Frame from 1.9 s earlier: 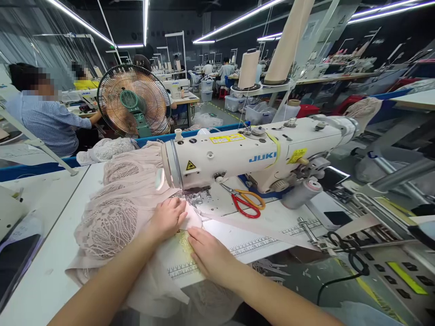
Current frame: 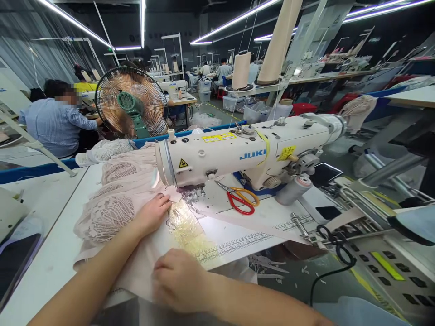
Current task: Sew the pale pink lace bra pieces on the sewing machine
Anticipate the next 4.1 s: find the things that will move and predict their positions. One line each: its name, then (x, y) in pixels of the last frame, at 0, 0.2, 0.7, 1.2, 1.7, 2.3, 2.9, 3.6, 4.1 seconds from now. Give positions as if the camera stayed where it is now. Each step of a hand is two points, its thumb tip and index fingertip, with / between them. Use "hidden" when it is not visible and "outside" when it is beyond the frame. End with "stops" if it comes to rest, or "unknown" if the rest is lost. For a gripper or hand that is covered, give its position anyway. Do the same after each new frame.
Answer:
pale pink lace bra piece: (128, 235) (128, 238) (119, 245) (128, 237) (128, 232) (121, 235) (123, 230) (120, 230) (121, 222)
left hand: (163, 208)/(174, 204) (140, 228)/(150, 218) unknown
right hand: (152, 294)/(153, 281) (140, 312)/(147, 286) (182, 277)/(175, 281) (185, 225)/(182, 226) (164, 256)/(162, 231) (179, 248)/(171, 232) (185, 241)/(177, 227) (189, 230)/(182, 221) (189, 235)/(182, 222)

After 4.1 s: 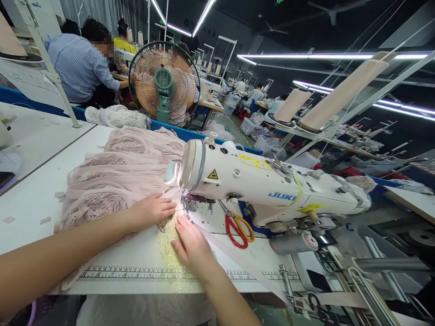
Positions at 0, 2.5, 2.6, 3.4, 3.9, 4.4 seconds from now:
pale pink lace bra piece: (110, 197) (128, 158) stops
pale pink lace bra piece: hidden (102, 220) (102, 218) (103, 216) (106, 212) (112, 212)
left hand: (164, 213)/(175, 215) (53, 191)/(59, 195) (49, 182)/(58, 176) (175, 221)/(180, 210) (175, 215)/(180, 206) (167, 225)/(178, 221)
right hand: (175, 242)/(172, 224) (171, 209)/(166, 212) (170, 208)/(164, 209) (177, 252)/(174, 236) (174, 250)/(172, 232) (161, 236)/(169, 215)

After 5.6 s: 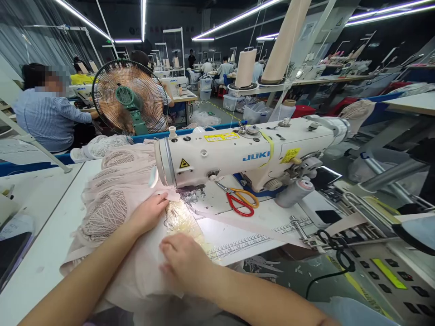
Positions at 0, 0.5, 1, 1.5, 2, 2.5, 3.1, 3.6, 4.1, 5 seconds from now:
pale pink lace bra piece: (124, 234) (120, 245) (126, 248) (123, 227) (119, 225) (118, 229) (118, 228) (117, 221) (117, 219) (121, 217)
left hand: (161, 207)/(169, 203) (97, 250)/(109, 235) unknown
right hand: (157, 270)/(159, 249) (142, 306)/(144, 301) (206, 221)/(200, 225) (167, 246)/(163, 231) (169, 250)/(160, 239) (183, 263)/(175, 242) (185, 255)/(180, 233) (180, 244)/(177, 221) (178, 237)/(178, 215) unknown

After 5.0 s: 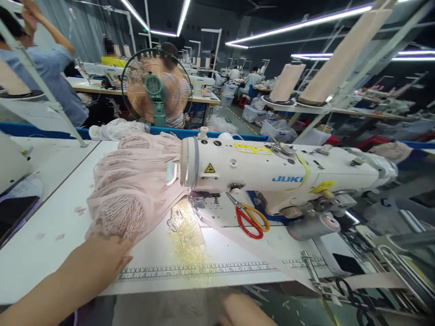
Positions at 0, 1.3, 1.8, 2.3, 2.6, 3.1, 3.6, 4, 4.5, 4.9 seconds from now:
pale pink lace bra piece: (129, 204) (128, 188) stops
pale pink lace bra piece: hidden outside (141, 305) (121, 232) (116, 232) (119, 227) (119, 223) (122, 220) stops
left hand: (127, 248)/(134, 238) outside/(173, 304) unknown

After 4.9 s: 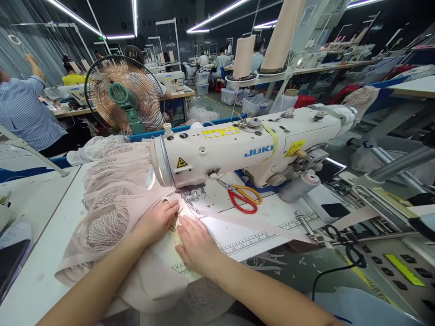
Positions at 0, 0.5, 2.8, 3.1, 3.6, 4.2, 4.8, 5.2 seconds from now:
pale pink lace bra piece: (121, 238) (123, 231) (133, 247) (131, 246) (131, 241) (130, 236) (123, 234) (118, 234)
left hand: (173, 213)/(183, 208) (171, 204)/(179, 199) unknown
right hand: (175, 246)/(176, 226) (176, 245)/(176, 226) (173, 238)/(167, 221) (177, 236)/(172, 221) (192, 241)/(186, 231) (192, 240)/(186, 230) (186, 243)/(181, 222) (189, 241)/(182, 224)

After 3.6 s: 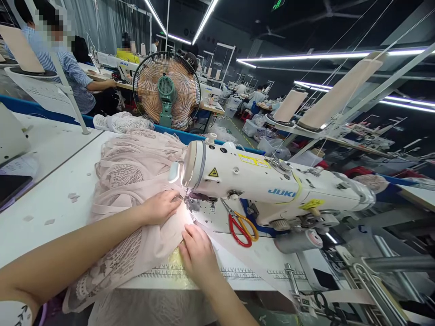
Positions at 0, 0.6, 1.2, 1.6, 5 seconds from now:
pale pink lace bra piece: (128, 219) (128, 214) (124, 210) (119, 208) (130, 166)
left hand: (175, 210)/(180, 203) (176, 207)/(181, 202) (175, 224)/(179, 225) (170, 223)/(180, 221) (87, 184)/(87, 180)
right hand: (183, 245)/(180, 232) (183, 244)/(180, 231) (176, 244)/(178, 222) (180, 243)/(178, 224) (176, 220)/(171, 222)

